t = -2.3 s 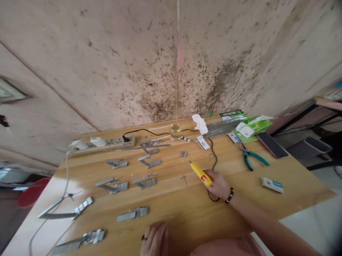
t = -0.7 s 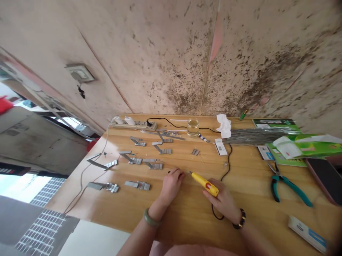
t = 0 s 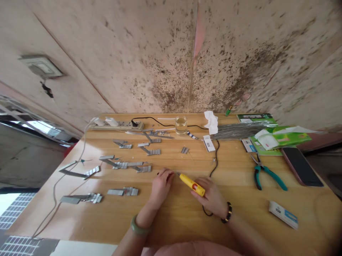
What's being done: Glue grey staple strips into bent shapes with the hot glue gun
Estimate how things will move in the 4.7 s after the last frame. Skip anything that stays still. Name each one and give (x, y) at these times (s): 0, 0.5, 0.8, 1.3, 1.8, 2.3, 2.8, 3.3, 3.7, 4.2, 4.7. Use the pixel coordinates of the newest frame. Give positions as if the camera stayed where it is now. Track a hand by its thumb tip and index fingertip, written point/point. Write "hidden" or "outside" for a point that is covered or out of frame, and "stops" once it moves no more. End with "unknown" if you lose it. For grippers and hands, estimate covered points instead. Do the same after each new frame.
yellow hot glue gun: (192, 185) (192, 185) (192, 184) (191, 185) (191, 185) (192, 183) (195, 178) (195, 179) (193, 180) (192, 183) (192, 183)
right hand: (192, 192)/(194, 189) (192, 191)/(194, 190) (192, 191)/(194, 190) (192, 192)/(194, 191) (192, 191)/(194, 190) (193, 189)/(195, 190) (195, 185)/(195, 182) (194, 186)/(195, 186) (194, 187)/(196, 189) stops

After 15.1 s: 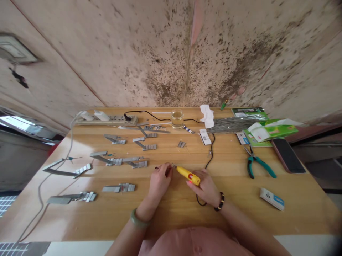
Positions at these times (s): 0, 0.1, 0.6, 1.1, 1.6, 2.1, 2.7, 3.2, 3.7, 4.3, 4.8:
yellow hot glue gun: (188, 176) (188, 176) (188, 176) (187, 176) (187, 176) (187, 176) (187, 176) (187, 176) (187, 176) (189, 176) (198, 173)
left hand: (169, 169)/(171, 166) (170, 169)/(171, 166) (170, 169)/(172, 166) (169, 170)/(172, 166) (170, 169)/(172, 166) (170, 169)/(172, 166) (170, 169)/(172, 166) (170, 169)/(172, 166) (170, 169)/(172, 165) (168, 168)/(168, 164) (167, 169)/(165, 164)
right hand: (188, 182)/(190, 183) (188, 182)/(190, 182) (188, 182)/(190, 183) (188, 181)/(190, 183) (187, 181)/(190, 183) (188, 181)/(190, 183) (188, 182)/(190, 183) (188, 182)/(190, 183) (188, 181)/(190, 182) (192, 176)/(192, 176) (206, 171)/(205, 165)

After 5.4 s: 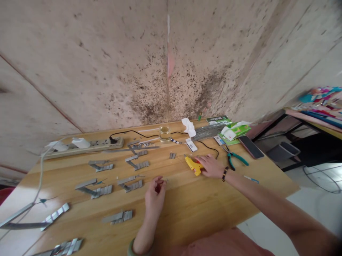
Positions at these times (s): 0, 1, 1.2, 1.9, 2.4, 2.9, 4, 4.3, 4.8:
thin grey staple piece: hidden (178, 158) (179, 161) (183, 188) (182, 185) stops
left hand: (165, 182)/(162, 178) (158, 182)/(159, 177) (159, 182)/(159, 178) (179, 192)/(183, 190) (176, 188)/(178, 188) (177, 188)/(179, 188) (176, 187)/(174, 190) stops
right hand: (201, 169)/(194, 159) (177, 163)/(179, 166) (179, 164)/(179, 167) (186, 192)/(183, 193) (191, 186)/(188, 188) (202, 186)/(197, 179) (181, 186)/(181, 186) stops

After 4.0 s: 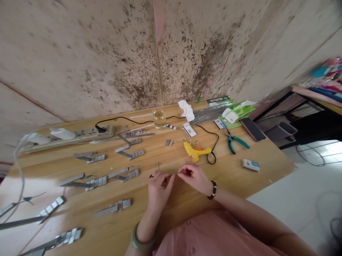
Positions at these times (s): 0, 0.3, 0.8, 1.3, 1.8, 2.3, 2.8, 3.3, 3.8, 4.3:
right hand: (179, 174)/(179, 175) (179, 175)/(179, 175) (180, 175)/(181, 176) (181, 176)/(181, 177) (182, 175)/(182, 177) (181, 179)/(179, 178) (178, 184)/(173, 176) (174, 187)/(168, 176) (175, 185)/(172, 175) (176, 183)/(174, 173)

